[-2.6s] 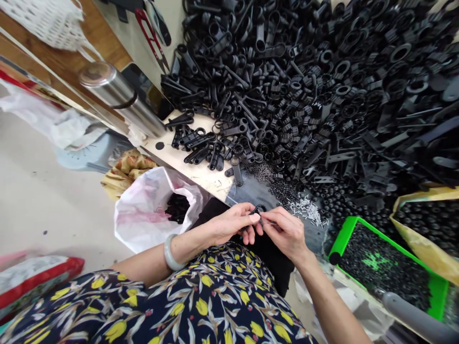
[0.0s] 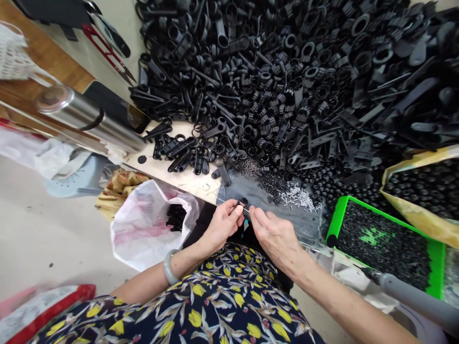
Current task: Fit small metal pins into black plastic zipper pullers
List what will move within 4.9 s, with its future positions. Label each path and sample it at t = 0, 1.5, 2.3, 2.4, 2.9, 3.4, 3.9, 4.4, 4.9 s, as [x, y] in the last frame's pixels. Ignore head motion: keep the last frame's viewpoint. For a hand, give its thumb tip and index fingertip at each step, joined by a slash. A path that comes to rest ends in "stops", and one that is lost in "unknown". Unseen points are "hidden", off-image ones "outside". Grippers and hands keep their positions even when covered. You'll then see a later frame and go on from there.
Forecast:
black plastic ring-ended puller: [242, 204] [224, 190] [227, 192] [227, 191] [229, 196] stops
thin metal flat-tipped tool: [247, 211] [232, 195] [234, 198] [235, 198] [236, 200] stops
left hand: [247, 205]/[245, 210] [225, 191]/[229, 194] [228, 194]/[232, 196] [228, 194]/[232, 196] [231, 196]/[233, 200] [232, 196]/[234, 201] [232, 199]/[234, 201] stops
right hand: [263, 223]/[252, 216] [244, 200]/[235, 193] [247, 202]/[237, 195] [247, 202]/[237, 196] [253, 206]/[241, 199] [255, 208]/[241, 198] stops

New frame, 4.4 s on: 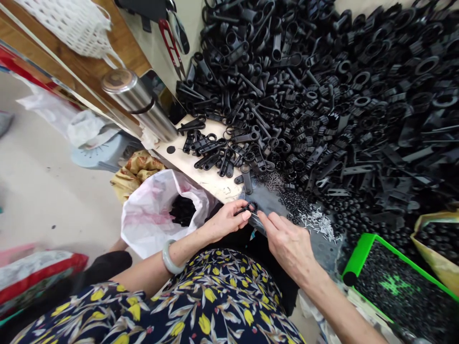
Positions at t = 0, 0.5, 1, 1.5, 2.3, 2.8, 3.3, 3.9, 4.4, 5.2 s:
black plastic ring-ended puller: [250, 207] [250, 208] [248, 209] [249, 209] [249, 210] [249, 211] [250, 212] [236, 202] [233, 188] [216, 130]
thin metal flat-tipped tool: [255, 214] [256, 215] [256, 217] [257, 219] [256, 218] [256, 219] [255, 219] [282, 233] [358, 251] [286, 184]
left hand: [257, 212]/[254, 212] [257, 213]/[254, 212] [257, 214]/[253, 213] [256, 215]/[253, 213] [253, 215]/[253, 213] [253, 217]/[253, 214] [253, 219]/[255, 215] [239, 206]/[239, 205] [231, 184]/[240, 180] [209, 137]/[212, 117]
right hand: [273, 225]/[260, 213] [273, 225]/[261, 213] [274, 228]/[262, 214] [275, 232]/[264, 218] [273, 231]/[262, 216] [272, 233]/[262, 217] [269, 233]/[261, 218] [293, 247]/[282, 233] [301, 300]/[250, 298] unknown

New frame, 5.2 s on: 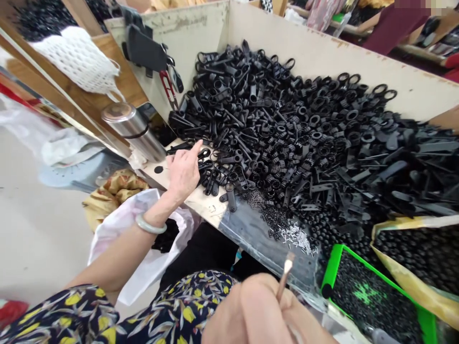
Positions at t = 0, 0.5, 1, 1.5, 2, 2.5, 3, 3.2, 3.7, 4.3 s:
black plastic ring-ended puller: hidden [210, 181] [226, 195] [231, 210] [247, 226] [246, 228] [251, 225] [243, 222] [240, 217] [239, 221]
thin metal flat-tipped tool: [261, 201] [244, 183] [262, 216] [262, 217] [268, 223] [258, 216] [260, 228] [257, 228] [258, 223] [256, 227]
left hand: [196, 160]/[200, 143] [213, 183]/[206, 182] [223, 200]/[221, 199] [242, 217]/[239, 215] [241, 226]/[245, 227] [241, 225]/[244, 227] [240, 225]/[245, 229] [237, 224]/[242, 225] [255, 221]/[251, 226] [254, 226]/[250, 229]

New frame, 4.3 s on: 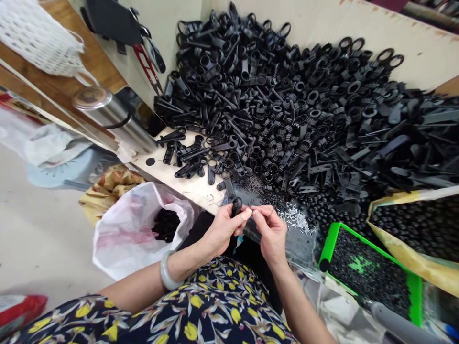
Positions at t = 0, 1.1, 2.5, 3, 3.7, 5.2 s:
black plastic ring-ended puller: [237, 206] [240, 215] [248, 222] [249, 223] [251, 216] [247, 221]
thin metal flat-tipped tool: [255, 211] [261, 225] [256, 229] [258, 230] [262, 226] [255, 228]
left hand: [253, 210]/[248, 214] [255, 217]/[248, 225] [255, 236]/[250, 232] [254, 237]/[252, 235] [252, 225]/[254, 227] [259, 232]/[258, 228]
right hand: [255, 213]/[251, 209] [258, 223]/[253, 224] [257, 228]/[250, 223] [258, 228]/[253, 225] [258, 223]/[254, 219] [255, 222]/[248, 215]

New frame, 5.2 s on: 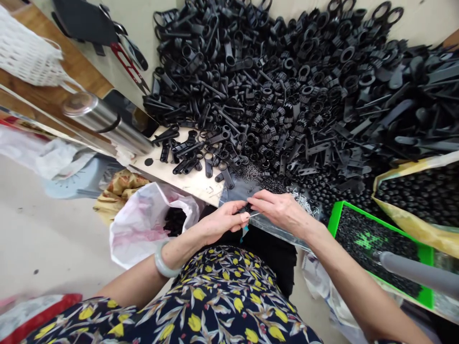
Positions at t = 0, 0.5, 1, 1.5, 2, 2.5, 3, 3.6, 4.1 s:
black plastic ring-ended puller: [247, 207] [246, 208] [244, 207] [244, 204] [246, 204] [249, 206] [248, 207] [244, 211] [237, 193]
thin metal flat-tipped tool: [255, 214] [256, 216] hidden hidden hidden hidden [271, 200] [285, 200] hidden
left hand: [258, 216]/[258, 213] [257, 215]/[255, 209] [257, 213]/[253, 212] [257, 212]/[252, 208] [257, 211]/[252, 212] [257, 212]/[250, 216] [256, 215]/[252, 218] [249, 215]/[248, 217] [245, 199]/[240, 197]
right hand: [255, 208]/[248, 203] [257, 209]/[248, 200] [254, 206]/[245, 198] [252, 202]/[244, 196] [255, 204]/[246, 197] [256, 207]/[248, 197] [256, 204]/[249, 199] [272, 201]/[264, 196] [260, 196]/[257, 195]

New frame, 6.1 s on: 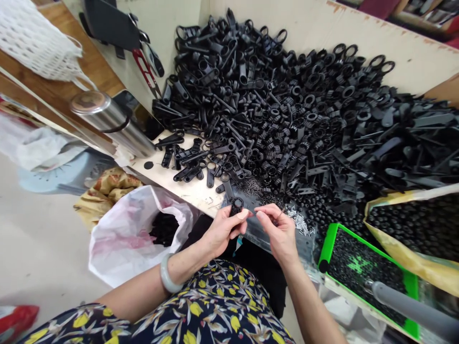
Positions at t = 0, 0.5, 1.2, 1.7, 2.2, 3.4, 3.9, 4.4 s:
black plastic ring-ended puller: [237, 206] [239, 211] [237, 211] [241, 217] [245, 216] [246, 225] [244, 219] [241, 217]
thin metal flat-tipped tool: [273, 219] [275, 224] [265, 229] [270, 230] [277, 228] [259, 235] [254, 229] [246, 225]
left hand: [251, 210]/[250, 218] [254, 214]/[251, 224] [251, 213]/[247, 223] [255, 221]/[251, 232] [259, 224]/[259, 225] [255, 229]/[252, 240] [248, 222]/[252, 229] [244, 222]/[248, 223]
right hand: [259, 213]/[256, 213] [258, 217]/[255, 215] [255, 222]/[252, 216] [258, 225]/[254, 226] [263, 221]/[260, 220] [255, 232]/[247, 230] [259, 230]/[253, 213] [259, 235]/[247, 220]

